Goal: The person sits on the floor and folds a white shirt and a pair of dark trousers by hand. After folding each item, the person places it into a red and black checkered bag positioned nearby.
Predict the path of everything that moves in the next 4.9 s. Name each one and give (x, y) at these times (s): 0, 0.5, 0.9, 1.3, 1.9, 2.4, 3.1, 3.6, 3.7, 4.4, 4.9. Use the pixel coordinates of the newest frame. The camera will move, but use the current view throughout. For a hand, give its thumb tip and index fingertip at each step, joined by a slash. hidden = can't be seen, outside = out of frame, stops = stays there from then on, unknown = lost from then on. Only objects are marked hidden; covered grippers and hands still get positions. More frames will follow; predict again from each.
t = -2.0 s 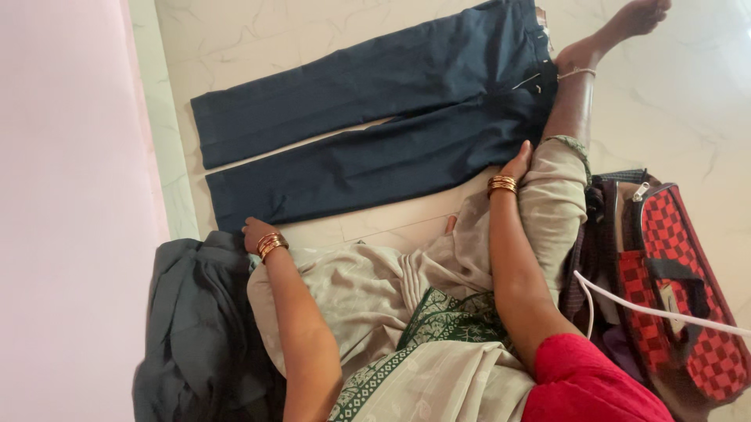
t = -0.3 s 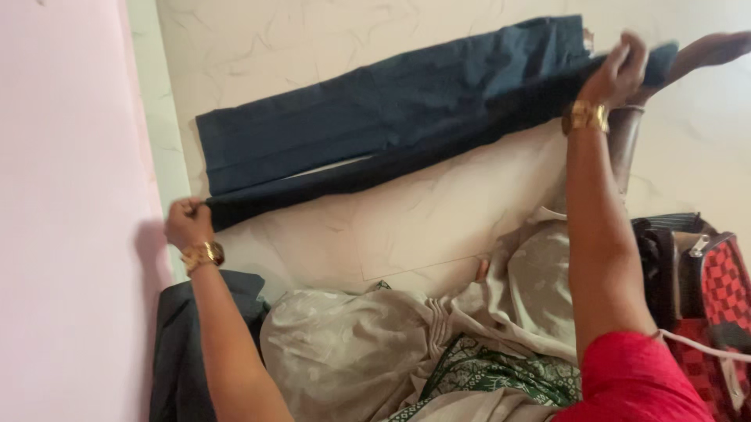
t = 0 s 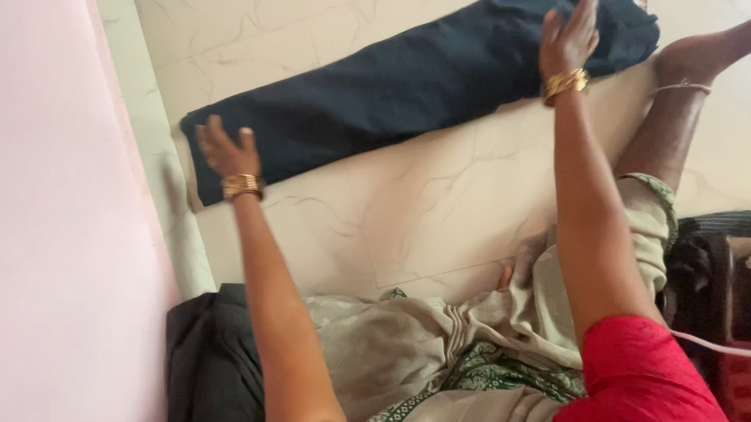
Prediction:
dark navy trousers: (417, 84) (427, 134) (419, 192) (415, 192) (411, 172) (410, 180) (400, 171) (414, 162) stops
left hand: (246, 132)/(213, 118) (300, 198)/(271, 185) (313, 249)/(283, 229) (291, 232)/(267, 226) (255, 232)/(231, 234) (225, 245)/(209, 259) (218, 241)/(205, 250) (235, 232)/(221, 253) (241, 234)/(230, 255) (243, 238)/(234, 253) (250, 240)/(241, 250)

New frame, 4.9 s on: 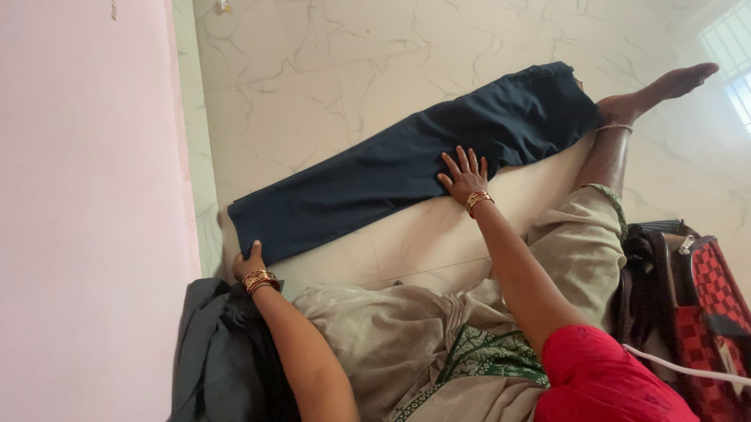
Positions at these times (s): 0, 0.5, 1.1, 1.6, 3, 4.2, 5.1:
dark navy trousers: (420, 156) (423, 152) (422, 153) (426, 149) (425, 155) (435, 144) (420, 151)
left hand: (259, 238)/(249, 249) (259, 243)/(276, 248) (269, 246)/(270, 256) (268, 242)/(267, 248) (241, 248)/(246, 251) (231, 249)/(233, 254) (249, 230)/(258, 231)
right hand: (439, 175)/(444, 153) (435, 173)/(440, 150) (424, 217)/(422, 199) (427, 218)/(430, 198) (461, 210)/(464, 197) (383, 120)/(383, 117) (391, 206)/(394, 181)

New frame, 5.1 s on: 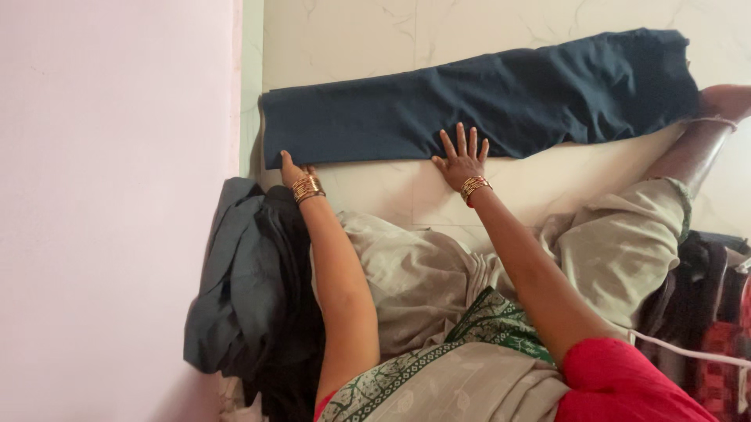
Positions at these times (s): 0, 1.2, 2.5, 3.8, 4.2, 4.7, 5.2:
dark navy trousers: (481, 104) (531, 109) (552, 134) (507, 141) (508, 153) (504, 155) (500, 149)
left hand: (283, 149)/(291, 153) (380, 135)/(370, 126) (424, 184)/(413, 173) (367, 109)/(364, 117) (366, 111)/(355, 122) (370, 129)/(354, 118) (376, 147)/(353, 126)
right hand: (433, 158)/(443, 131) (443, 131)/(452, 96) (485, 167)/(500, 145) (488, 138)/(510, 136) (512, 141)/(527, 139) (500, 144)/(521, 122) (492, 150)/(507, 118)

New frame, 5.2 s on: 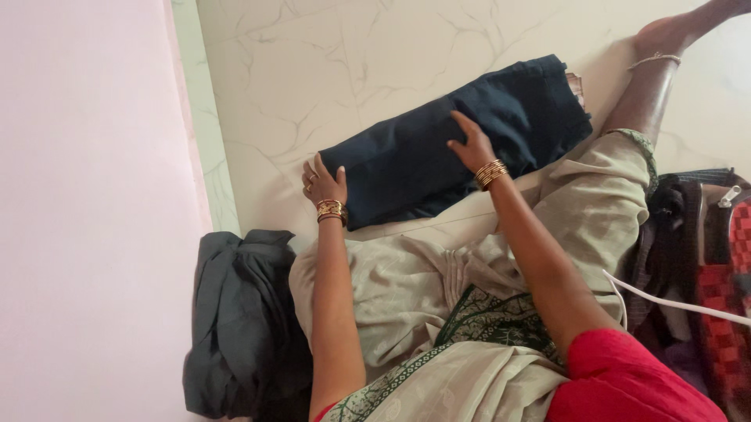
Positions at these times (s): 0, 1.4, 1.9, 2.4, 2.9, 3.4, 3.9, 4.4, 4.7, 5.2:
dark navy trousers: (455, 143) (457, 136) (465, 126) (456, 125) (458, 129) (476, 111) (477, 107) (481, 105) (481, 118) (475, 140)
left hand: (342, 169)/(315, 154) (348, 180)/(336, 183) (361, 186)/(343, 195) (351, 184)/(342, 192) (352, 182)/(344, 178) (438, 150)/(428, 122) (456, 159)/(444, 136) (438, 180)/(418, 158) (413, 173)/(390, 169) (419, 186)/(400, 168)
right hand: (446, 146)/(451, 113) (471, 158)/(468, 146) (477, 148)/(474, 137) (402, 143)/(409, 114) (379, 153)/(384, 126) (444, 114)/(428, 125) (456, 107)/(465, 84) (415, 117)/(429, 86) (415, 129)/(427, 99) (451, 168)/(450, 145)

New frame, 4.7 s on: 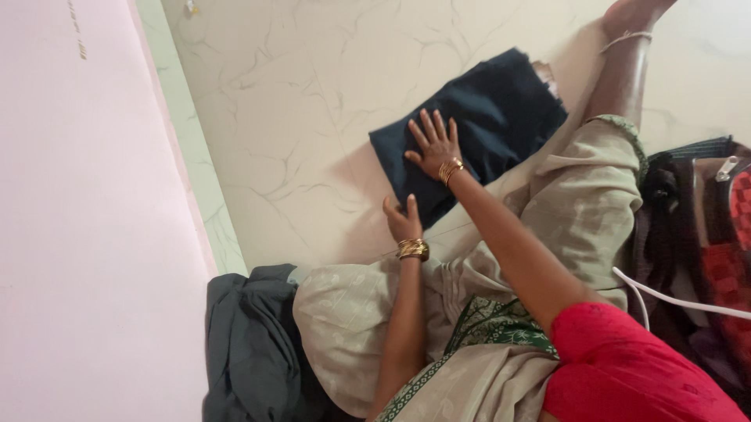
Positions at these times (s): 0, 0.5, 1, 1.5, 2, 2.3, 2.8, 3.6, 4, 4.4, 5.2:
dark navy trousers: (469, 131) (468, 156) (506, 142) (511, 137) (510, 132) (512, 134) (510, 139) (456, 191) (454, 183) (448, 183) (450, 192)
left hand: (411, 198)/(387, 196) (420, 212)/(398, 196) (517, 165)/(466, 147) (563, 164)/(527, 133) (518, 169)/(528, 167) (473, 154)/(473, 147) (448, 131)/(442, 133) (399, 181)/(389, 188) (392, 169)/(387, 173) (381, 183)/(376, 188) (409, 241)/(404, 241)
right hand: (405, 154)/(411, 121) (448, 188)/(443, 164) (500, 159)/(481, 160) (556, 126)/(540, 130) (554, 130)/(562, 116) (554, 124)/(552, 114) (509, 145)/(523, 116) (502, 159)/(509, 158) (502, 139)/(507, 141) (506, 135)/(509, 139) (510, 211)/(516, 207)

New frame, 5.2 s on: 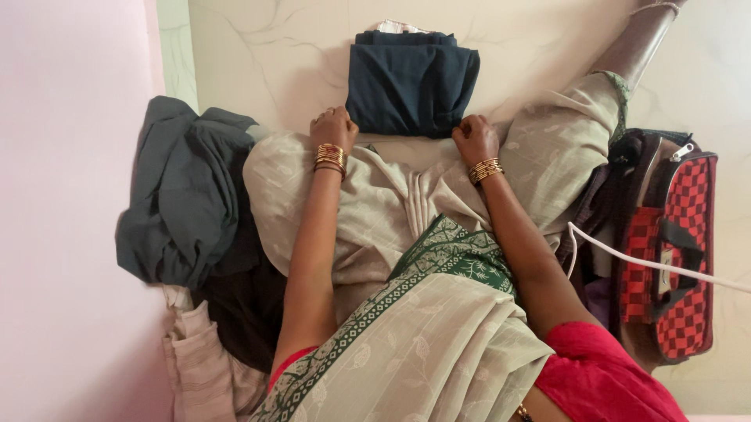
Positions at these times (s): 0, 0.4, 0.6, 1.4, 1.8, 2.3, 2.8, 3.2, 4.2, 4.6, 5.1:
dark navy trousers: (411, 86) (408, 88) (410, 89) (406, 85) (408, 77) (400, 82) (407, 84) (402, 110) (399, 107) (405, 107) (450, 159)
left hand: (350, 123)/(345, 120) (343, 121)/(336, 118) (344, 127)/(339, 124) (350, 116)/(342, 119) (354, 115)/(345, 116) (390, 98)/(381, 66) (398, 105)/(384, 72) (397, 136)/(384, 103) (381, 102)/(357, 67) (383, 102)/(374, 88) (473, 191)/(478, 174)
right hand: (457, 130)/(463, 129) (468, 130)/(473, 130) (471, 134)/(475, 129) (464, 52)/(469, 55) (464, 36)/(470, 40) (403, 108)/(415, 78) (417, 114)/(431, 83) (414, 142)/(427, 111) (411, 135)/(420, 105) (409, 133)/(418, 102) (485, 158)/(469, 162)

